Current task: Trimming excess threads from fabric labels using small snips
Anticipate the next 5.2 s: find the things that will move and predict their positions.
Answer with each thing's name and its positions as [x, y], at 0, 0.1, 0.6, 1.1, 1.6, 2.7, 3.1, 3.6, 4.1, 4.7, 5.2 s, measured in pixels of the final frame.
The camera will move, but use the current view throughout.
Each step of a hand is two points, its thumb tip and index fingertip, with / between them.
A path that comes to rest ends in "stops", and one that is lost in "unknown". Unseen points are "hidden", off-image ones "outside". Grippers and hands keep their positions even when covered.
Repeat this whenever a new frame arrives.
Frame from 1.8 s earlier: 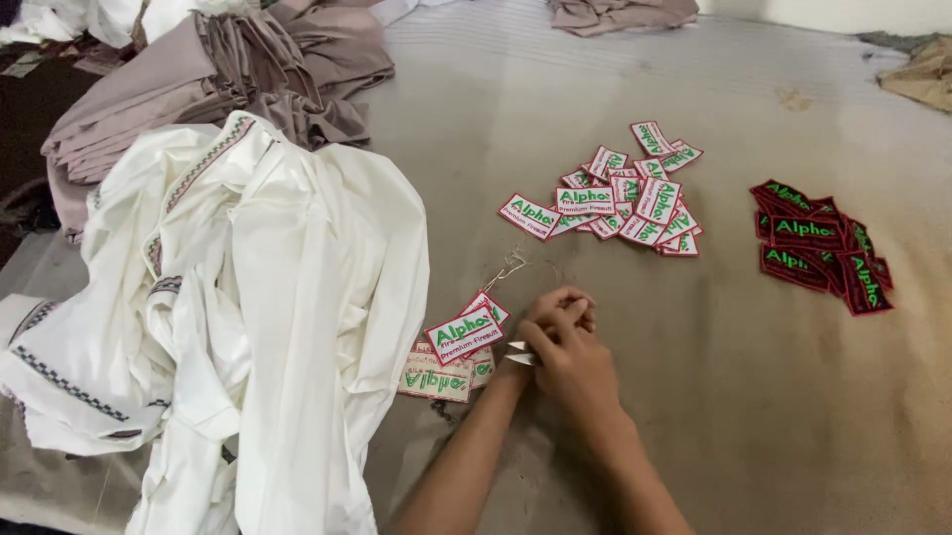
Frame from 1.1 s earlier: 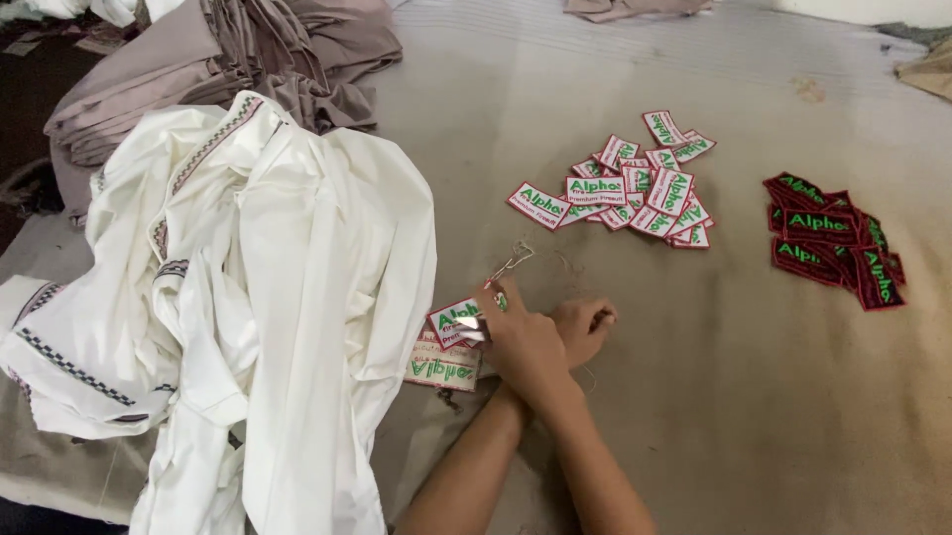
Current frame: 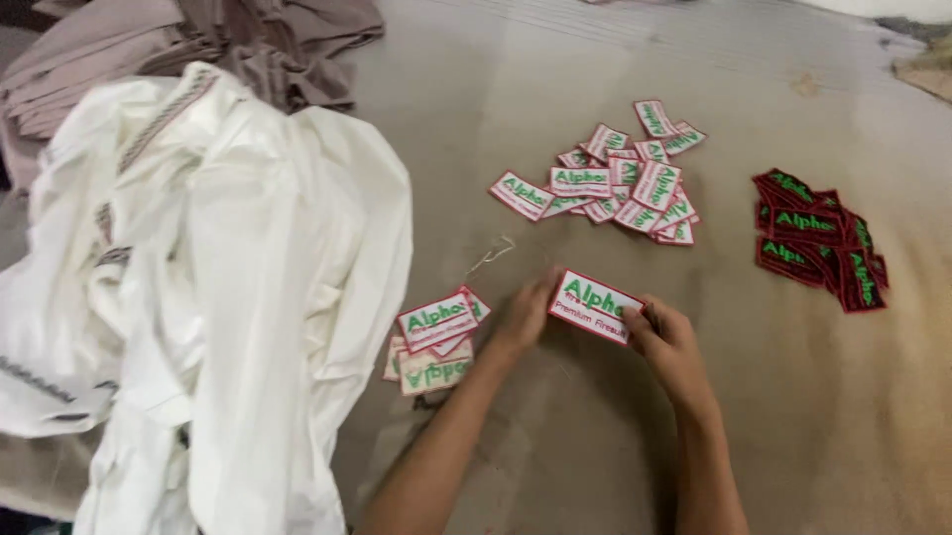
small metal thread snips: hidden hidden [681, 321] [664, 359] [685, 312] [512, 312] [457, 311] [675, 323] [651, 318] [601, 306] [596, 306]
white Alpha label with red border: [595, 306] [598, 312] [606, 306] [599, 408] [637, 196] [645, 174] stops
white Alpha label with red border: [437, 321] [437, 321] [437, 321] [437, 321] [437, 321] [439, 315] [457, 316] [623, 311] [618, 304] [601, 298] [609, 295]
left hand: [558, 269]/[569, 276] [571, 273]/[587, 282] [580, 293]/[584, 291] [563, 276]/[585, 290] [595, 319]/[593, 324] [609, 317]/[606, 325] [603, 318]/[603, 325] [582, 294]/[595, 292] [582, 299]/[588, 292] [576, 288]/[583, 287] [587, 293]/[583, 282]
right hand: [625, 310]/[622, 330] [635, 336]/[627, 323] [654, 307]/[647, 308] [623, 369]/[622, 383] [661, 279]/[626, 310] [462, 333]/[459, 287] [448, 333]/[456, 304] [635, 317]/[642, 316] [633, 316]/[647, 303] [593, 316]/[612, 305] [590, 317]/[604, 306]

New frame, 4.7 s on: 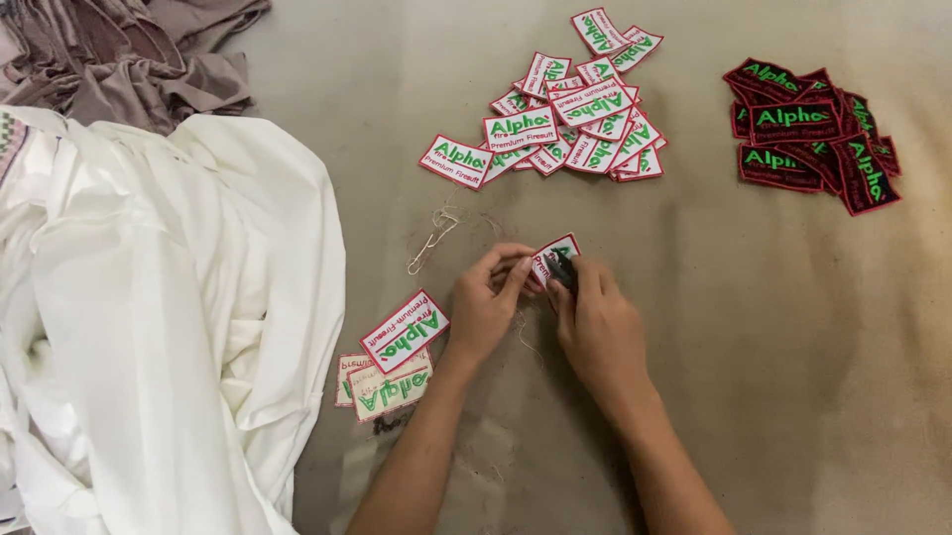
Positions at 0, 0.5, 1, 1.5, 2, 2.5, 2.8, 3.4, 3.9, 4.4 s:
small metal thread snips: [562, 270] [555, 272] [557, 270] [560, 272] [609, 273] [629, 270] [621, 273] [617, 276] [558, 263] [558, 265]
white Alpha label with red border: [558, 263] [564, 259] [567, 260] [558, 264] [564, 275] [584, 268] [575, 272] [572, 273] [558, 276] [556, 278]
left hand: [527, 258]/[536, 254] [536, 263]/[531, 251] [539, 266]/[543, 258] [535, 268]/[543, 260] [528, 262]/[546, 253] [516, 259]/[518, 235] [544, 273]/[542, 260] [552, 277]/[551, 267] [542, 270]/[539, 248] [545, 276]/[541, 252]
right hand: [553, 285]/[574, 266] [550, 286]/[565, 269] [551, 280]/[565, 267] [558, 284]/[560, 274] [570, 268]/[573, 278] [592, 256]/[593, 275] [583, 264]/[587, 277] [584, 259]/[582, 274] [558, 284]/[570, 252] [554, 281]/[565, 255]

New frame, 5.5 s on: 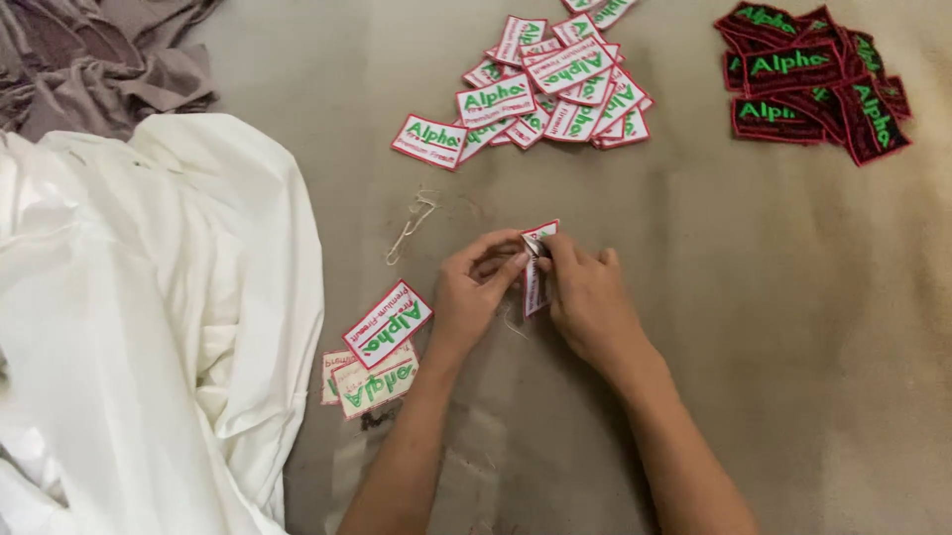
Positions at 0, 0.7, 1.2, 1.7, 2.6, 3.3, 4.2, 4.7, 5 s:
white Alpha label with red border: [540, 266] [539, 239] [541, 238] [539, 240] [533, 237] [537, 242] [539, 251] stops
left hand: [526, 257]/[524, 236] [518, 254]/[520, 230] [513, 249]/[524, 238] [512, 250]/[524, 239] [509, 245]/[519, 243] stops
right hand: [542, 262]/[543, 249] [537, 266]/[553, 249] [534, 263]/[551, 247] [536, 257]/[551, 250] [536, 259]/[544, 256] [536, 264]/[548, 244] [539, 263]/[548, 253] [532, 273]/[536, 260] [535, 270]/[540, 272]

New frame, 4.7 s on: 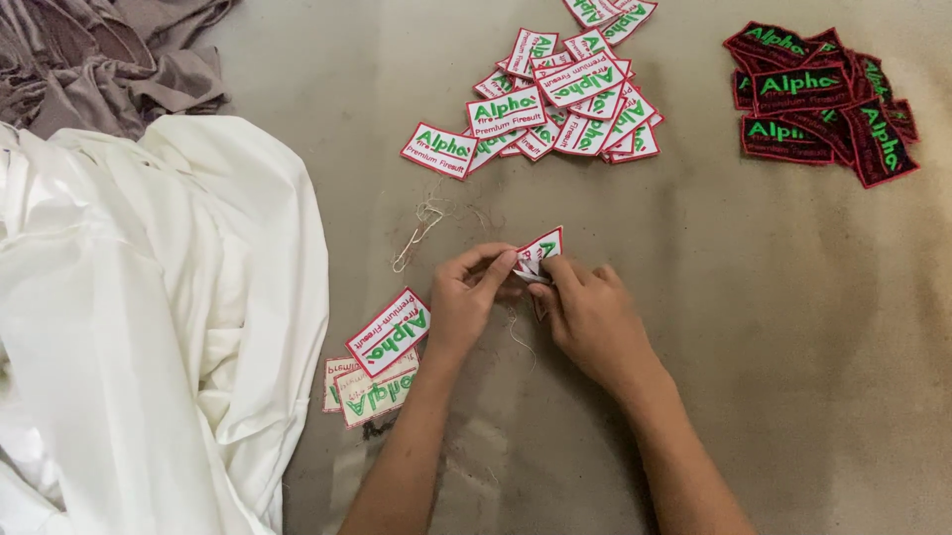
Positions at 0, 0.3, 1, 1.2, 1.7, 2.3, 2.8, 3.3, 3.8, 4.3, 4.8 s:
small metal thread snips: [537, 275] [534, 274] [536, 265] [534, 265] [537, 266] [539, 262] [537, 270] [537, 263] [539, 263] [544, 263] [549, 259]
white Alpha label with red border: [541, 263] [540, 265] [531, 228] [537, 230] [539, 234] [543, 245] [540, 241] [544, 237] [530, 272] [532, 284] [526, 281]
right hand: [537, 284]/[541, 272] [540, 282]/[545, 284] [531, 283]/[539, 262] [532, 283]/[538, 264] [530, 280]/[544, 260] [534, 279]/[545, 267] [534, 279]/[541, 266] [539, 279]/[545, 268] [534, 276]/[554, 266] [540, 271]/[560, 261] [546, 267]/[564, 254]

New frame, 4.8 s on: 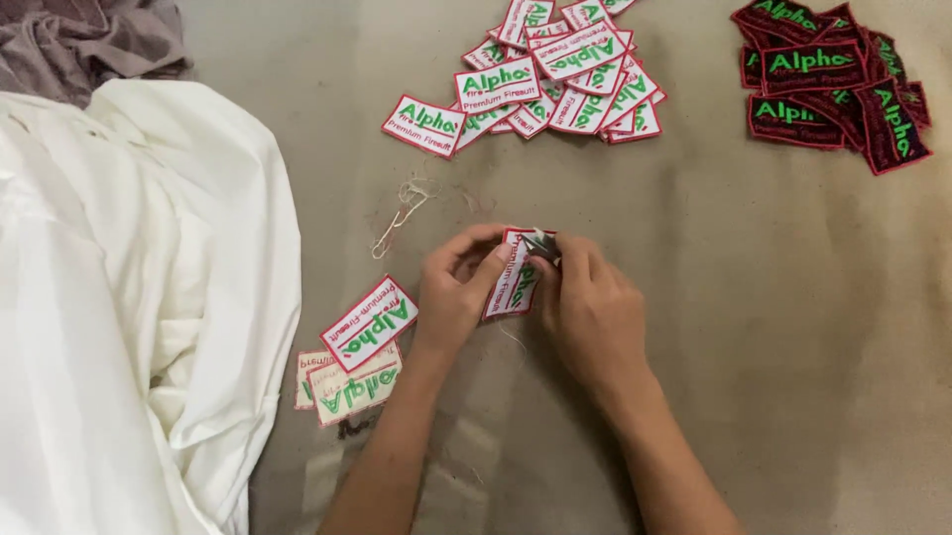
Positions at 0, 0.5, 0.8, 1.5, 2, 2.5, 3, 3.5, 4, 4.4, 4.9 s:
small metal thread snips: [543, 248] [542, 249] [542, 251] [545, 252] [537, 255] [582, 243] [554, 253] [603, 255] [598, 257] [598, 257] [591, 261]
white Alpha label with red border: [518, 272] [516, 283] [517, 286] [520, 285] [519, 286] [520, 252] [502, 230] [532, 241] [539, 240] stops
left hand: [513, 248]/[516, 233] [515, 255]/[520, 242] [518, 254]/[522, 243] [519, 252]/[523, 243] [518, 255]/[522, 245] [484, 237]/[480, 228] [461, 230]/[461, 226] [494, 241]/[452, 195] [532, 258]/[515, 228] [520, 252]/[517, 242] [516, 252]/[516, 250]
right hand: [539, 257]/[559, 243] [532, 264]/[553, 247] [542, 258]/[551, 256] [543, 259]/[551, 255] [533, 261]/[548, 253] [566, 248]/[588, 244] [533, 263]/[564, 247] [552, 255]/[557, 254] [555, 251]/[550, 257] [554, 252]/[550, 258] [543, 252]/[548, 256]

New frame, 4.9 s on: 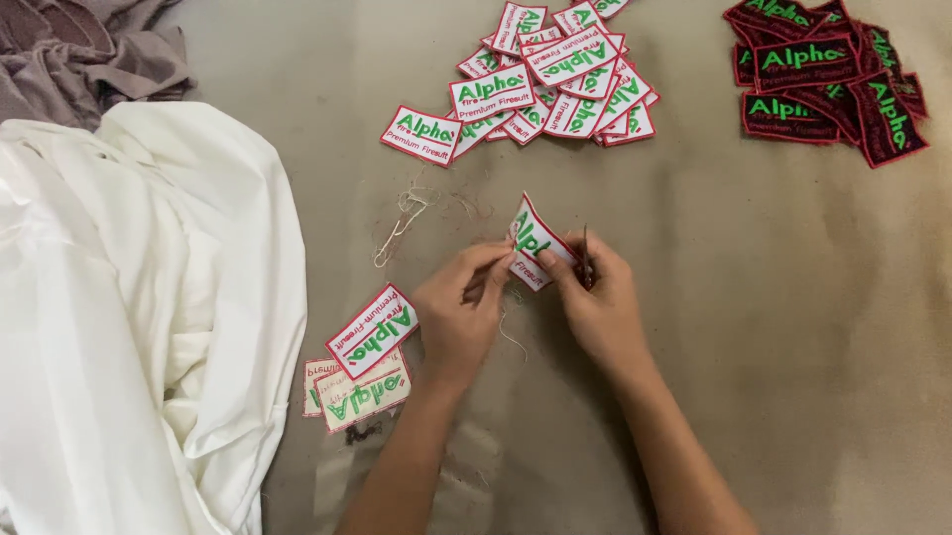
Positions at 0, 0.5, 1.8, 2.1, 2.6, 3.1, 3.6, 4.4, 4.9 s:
small metal thread snips: [586, 262] [543, 254] [521, 267] [550, 256] [571, 258] [530, 258] [536, 253] [525, 266] [540, 258]
white Alpha label with red border: [537, 244] [517, 256] [529, 244] [523, 247] [521, 251] [512, 236] [521, 238] [518, 234] [512, 239]
left hand: [510, 256]/[510, 253] [503, 245]/[502, 244] [511, 254]/[511, 263] [495, 247]/[493, 252] [515, 258]/[511, 247] [494, 243]/[501, 230] [511, 250]/[514, 243] [503, 246]/[509, 240] [495, 241]/[498, 237]
right hand: [538, 254]/[543, 258] [533, 263]/[557, 254] [520, 278]/[531, 279] [530, 261]/[550, 260] [539, 261]/[566, 255] [528, 270]/[542, 250] [529, 268]/[547, 248] [524, 278]/[529, 265] [536, 266]/[545, 260]

